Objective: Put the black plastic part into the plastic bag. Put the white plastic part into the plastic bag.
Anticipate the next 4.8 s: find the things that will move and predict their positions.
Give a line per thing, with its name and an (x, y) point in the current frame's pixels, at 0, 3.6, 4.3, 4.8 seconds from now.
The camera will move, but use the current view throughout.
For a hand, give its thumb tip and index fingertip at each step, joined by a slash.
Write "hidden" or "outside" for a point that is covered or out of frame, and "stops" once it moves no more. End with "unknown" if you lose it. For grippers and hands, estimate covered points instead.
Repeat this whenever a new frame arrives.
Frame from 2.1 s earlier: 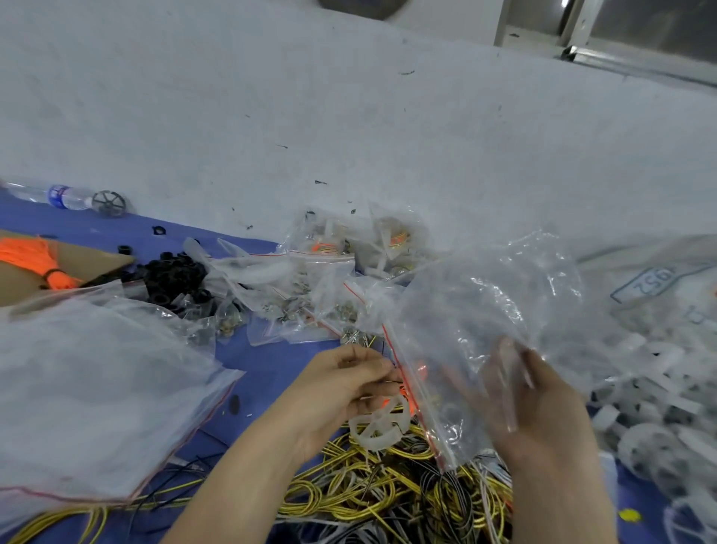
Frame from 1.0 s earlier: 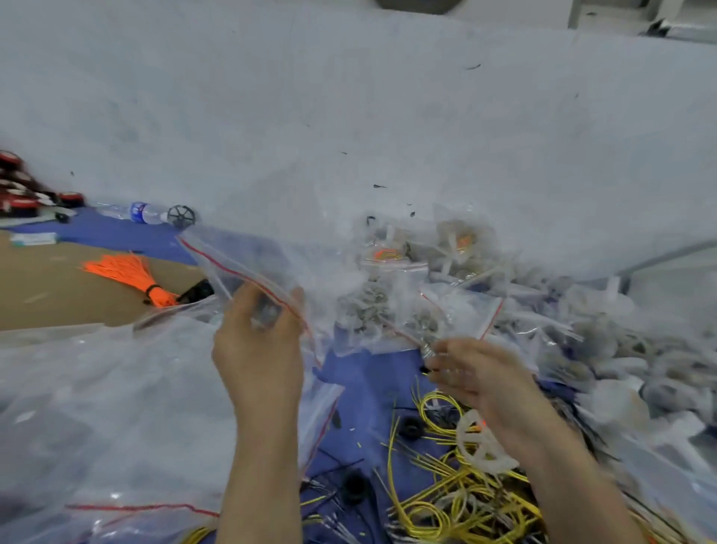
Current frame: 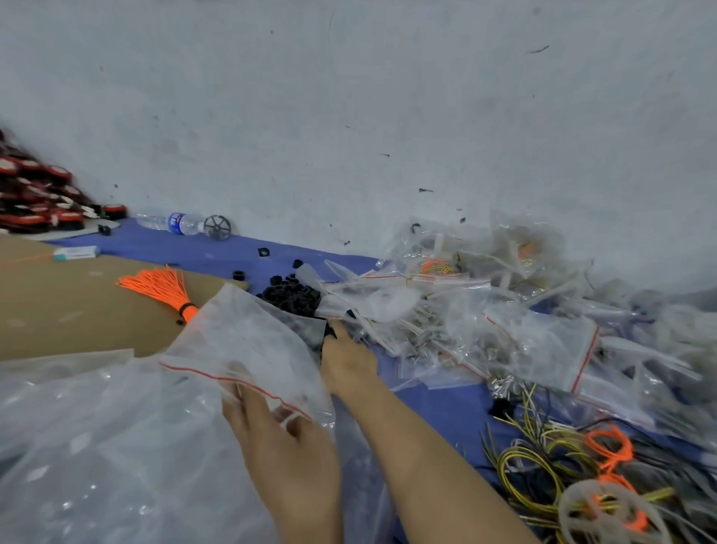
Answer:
clear zip bag with red seal: (247, 357) outside outside outside
left hand: (293, 416)/(239, 352) outside outside outside
right hand: (330, 360)/(331, 351) outside outside outside/(716, 475)

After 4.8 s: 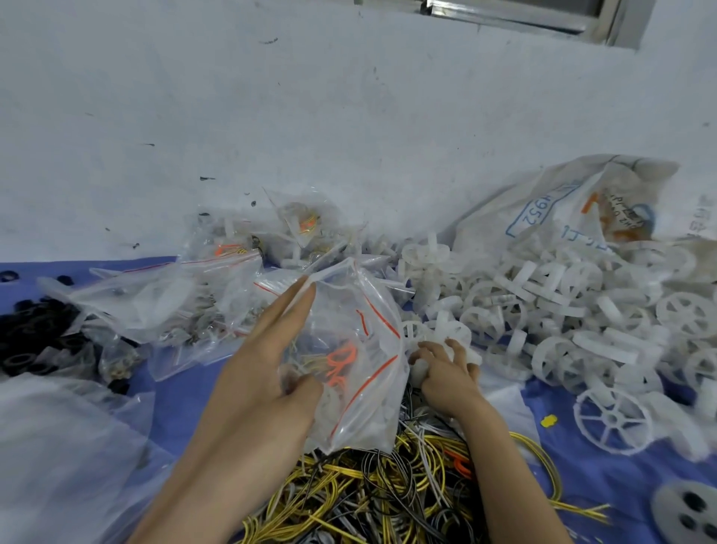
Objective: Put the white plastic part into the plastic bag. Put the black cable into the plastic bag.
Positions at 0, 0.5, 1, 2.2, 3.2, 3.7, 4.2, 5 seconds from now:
clear zip bag with red seal: (345, 357) (348, 359) (342, 355) (367, 344) (329, 337) (163, 264) (176, 373) (281, 374)
white plastic spoked wheel: (448, 335) (450, 334) (459, 303) (380, 212) (319, 322) (196, 240) (172, 422) (274, 428)
left hand: (313, 375)/(332, 275) (318, 377)/(338, 278) (313, 365)/(331, 270) (326, 376)/(363, 262) (308, 360)/(314, 236) (192, 295)/(210, 299) (142, 311)/(160, 221) (259, 352)/(267, 267)
right hand: (428, 375)/(409, 353) (430, 376)/(405, 348) (456, 282)/(451, 261) (430, 268)/(411, 245) (356, 335)/(373, 356) (410, 323)/(410, 334) (392, 352)/(389, 341) (386, 354)/(387, 376)

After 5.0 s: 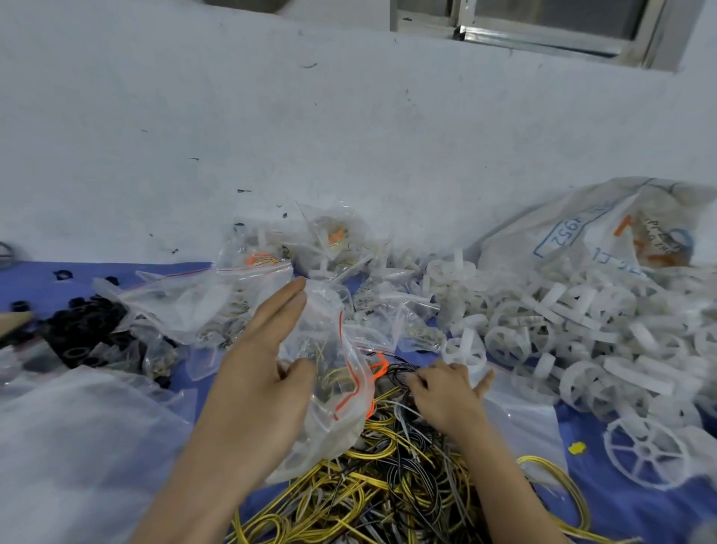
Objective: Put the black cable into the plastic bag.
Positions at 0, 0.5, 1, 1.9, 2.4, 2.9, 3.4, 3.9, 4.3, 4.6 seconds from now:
clear zip bag with red seal: (320, 381) (322, 383) (309, 390) (281, 374) (290, 375) (298, 380) (300, 380) (301, 381) (302, 385) (309, 386)
white plastic spoked wheel: (314, 432) (313, 433) (288, 441) (273, 431) (274, 434) (282, 437) (283, 437) (285, 438) (285, 435) (290, 437)
coiled black cable: (403, 372) (450, 342) (407, 390) (365, 399) (401, 352) (435, 319) (370, 424) (372, 418) (436, 399) (444, 361)
coiled orange cable: (369, 406) (369, 406) (369, 406) (360, 405) (398, 357) (436, 359) (383, 440) (391, 439) (451, 413) (450, 368)
coiled yellow cable: hidden hidden hidden hidden hidden hidden hidden hidden (421, 398) (418, 344)
white plastic wheel with shaft: (338, 426) (338, 426) (338, 426) (338, 426) (338, 426) (338, 426) (338, 426) (338, 426) (390, 430) (413, 429)
left hand: (301, 359)/(312, 280) (305, 361)/(313, 281) (282, 355)/(293, 278) (251, 347)/(261, 274) (258, 349)/(268, 275) (269, 350)/(278, 278) (267, 352)/(278, 280) (271, 354)/(284, 281) (273, 354)/(284, 280) (281, 356)/(292, 284)
right hand: (412, 369)/(412, 390) (463, 323)/(470, 322) (417, 396)/(405, 386) (360, 397)/(352, 396) (411, 342)/(400, 335) (425, 344)/(406, 315) (389, 411)/(376, 407) (384, 408)/(386, 402) (430, 388)/(407, 379) (442, 343)/(422, 330)

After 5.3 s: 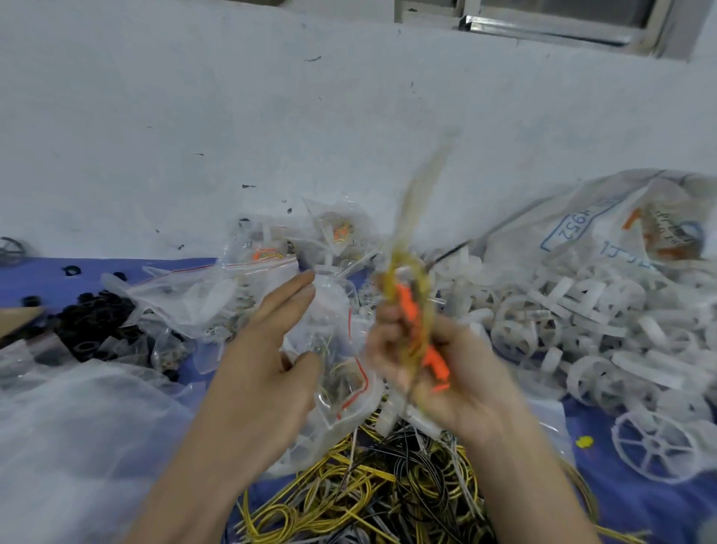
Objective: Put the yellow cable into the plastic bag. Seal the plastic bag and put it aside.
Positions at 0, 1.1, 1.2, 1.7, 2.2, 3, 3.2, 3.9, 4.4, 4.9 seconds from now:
clear zip bag with red seal: (330, 376) (348, 378) (356, 389) (359, 398) (359, 390) (371, 363) (363, 424) (357, 463) (361, 440) (367, 448)
white plastic spoked wheel: hidden hidden hidden hidden hidden (346, 455) (333, 514) outside (333, 519) (338, 529)
coiled black cable: (420, 325) (361, 378) (357, 381) (365, 390) (368, 377) (379, 381) (379, 427) (373, 461) (376, 438) (387, 447)
coiled orange cable: (423, 339) (382, 375) (379, 378) (359, 394) (366, 394) (392, 371) (392, 416) (396, 443) (399, 430) (403, 437)
coiled yellow cable: (408, 280) (324, 362) (326, 372) (336, 432) (343, 438) (356, 383) (360, 437) (368, 473) (366, 458) (369, 472)
left hand: (319, 347)/(331, 276) (316, 374)/(361, 293) (331, 383)/(381, 302) (331, 357)/(386, 373) (355, 412)/(322, 436) (334, 291)/(299, 292) (378, 356)/(353, 353) (367, 383)/(409, 276) (336, 364)/(318, 396) (362, 393)/(340, 401)
right hand: (388, 314)/(364, 286) (336, 404)/(318, 407) (338, 410)/(335, 415) (382, 335)/(372, 330) (422, 318)/(393, 313) (464, 268)/(467, 252) (392, 370)/(353, 296) (350, 399)/(345, 394) (364, 370)/(379, 365) (362, 383)/(361, 378)

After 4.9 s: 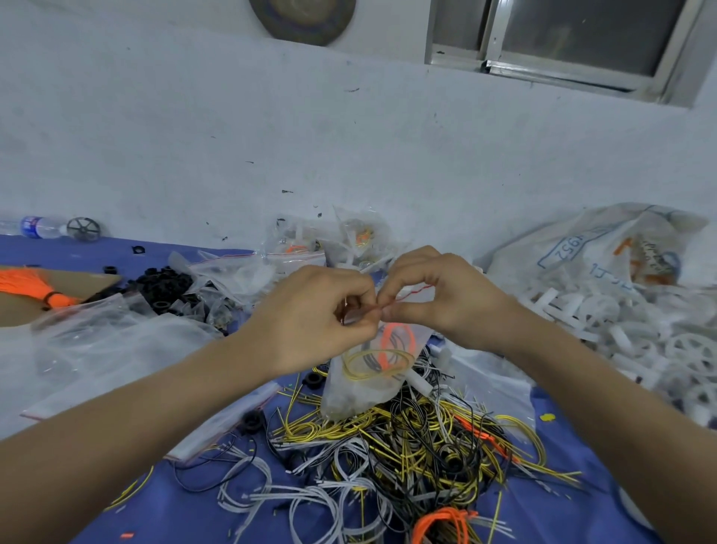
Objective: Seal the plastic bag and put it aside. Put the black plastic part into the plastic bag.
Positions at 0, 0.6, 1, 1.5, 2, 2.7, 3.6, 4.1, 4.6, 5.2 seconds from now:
clear zip bag with red seal: (375, 350) (378, 347) (373, 348) (369, 353) (372, 348) (369, 360) (369, 380) (326, 268) stops
white plastic spoked wheel: (355, 389) (355, 389) (355, 390) (352, 392) (350, 391) (351, 394) (350, 413) hidden hidden hidden
coiled black cable: (387, 350) (382, 349) (380, 351) (381, 352) (377, 350) (386, 355) (367, 356) hidden hidden hidden
coiled orange cable: (397, 345) (395, 344) (390, 347) (390, 352) (389, 352) (394, 359) (392, 374) (338, 263) stops
coiled yellow cable: (375, 362) (370, 363) (365, 367) (366, 375) (364, 372) (371, 385) (330, 378) hidden hidden hidden
clear zip bag with red seal: hidden hidden hidden hidden hidden (184, 395) (184, 395) (173, 391) (329, 362) (428, 337)
left hand: (375, 317)/(362, 322) (375, 308)/(362, 316) (378, 313)/(368, 315) (394, 307)/(370, 317) (393, 306)/(344, 316) (380, 320)/(348, 325) (226, 334)/(222, 335) (224, 390)/(227, 392) (320, 363)/(322, 372) (215, 341)/(212, 344)
right hand: (375, 316)/(375, 310) (393, 302)/(396, 295) (389, 305)/(393, 298) (393, 307)/(393, 299) (419, 298)/(434, 299) (402, 301)/(444, 323) (336, 374)/(366, 387) (352, 319)/(360, 321) (381, 360)/(382, 358) (457, 362)/(458, 370)

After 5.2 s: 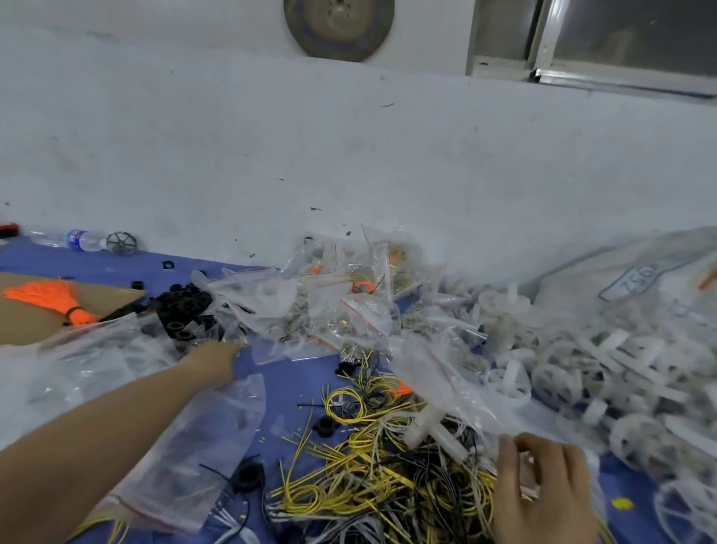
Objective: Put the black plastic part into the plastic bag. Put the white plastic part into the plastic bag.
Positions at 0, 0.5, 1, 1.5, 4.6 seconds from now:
clear zip bag with red seal: (465, 398) (477, 421) (466, 404) (511, 448) (538, 465)
small black plastic ring: hidden (365, 326) (457, 451) (438, 479) hidden
left hand: (225, 370)/(221, 373) (377, 335)/(389, 323) (479, 465)/(479, 446) (470, 509)/(479, 481) (474, 420)/(547, 417)
right hand: (504, 433)/(505, 442) (493, 450)/(494, 453) (507, 458)/(504, 467) (511, 454)/(507, 465) (596, 437)/(567, 434)

